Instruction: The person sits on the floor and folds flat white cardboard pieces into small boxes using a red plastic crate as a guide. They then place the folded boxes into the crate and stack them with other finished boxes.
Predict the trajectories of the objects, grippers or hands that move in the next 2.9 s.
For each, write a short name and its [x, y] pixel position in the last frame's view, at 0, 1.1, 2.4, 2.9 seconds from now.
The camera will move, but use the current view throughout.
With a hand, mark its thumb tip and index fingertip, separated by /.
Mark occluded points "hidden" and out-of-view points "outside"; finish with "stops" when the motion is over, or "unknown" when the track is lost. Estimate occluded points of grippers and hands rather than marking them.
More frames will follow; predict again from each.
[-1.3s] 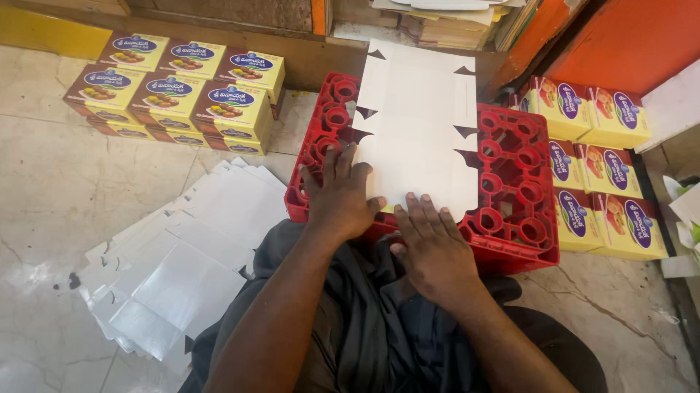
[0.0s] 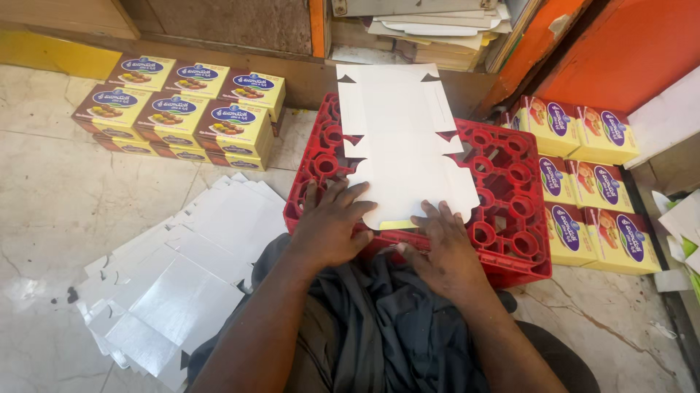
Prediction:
flat white cardboard box blank: [402, 145] [368, 158] [325, 170] [342, 173]
left hand: [369, 236]/[372, 205] [370, 234]/[381, 217] [366, 204]/[364, 181] [380, 210]/[379, 185]
right hand: [401, 250]/[416, 217] [441, 233]/[436, 222] [372, 260]/[392, 213] [379, 261]/[396, 210]

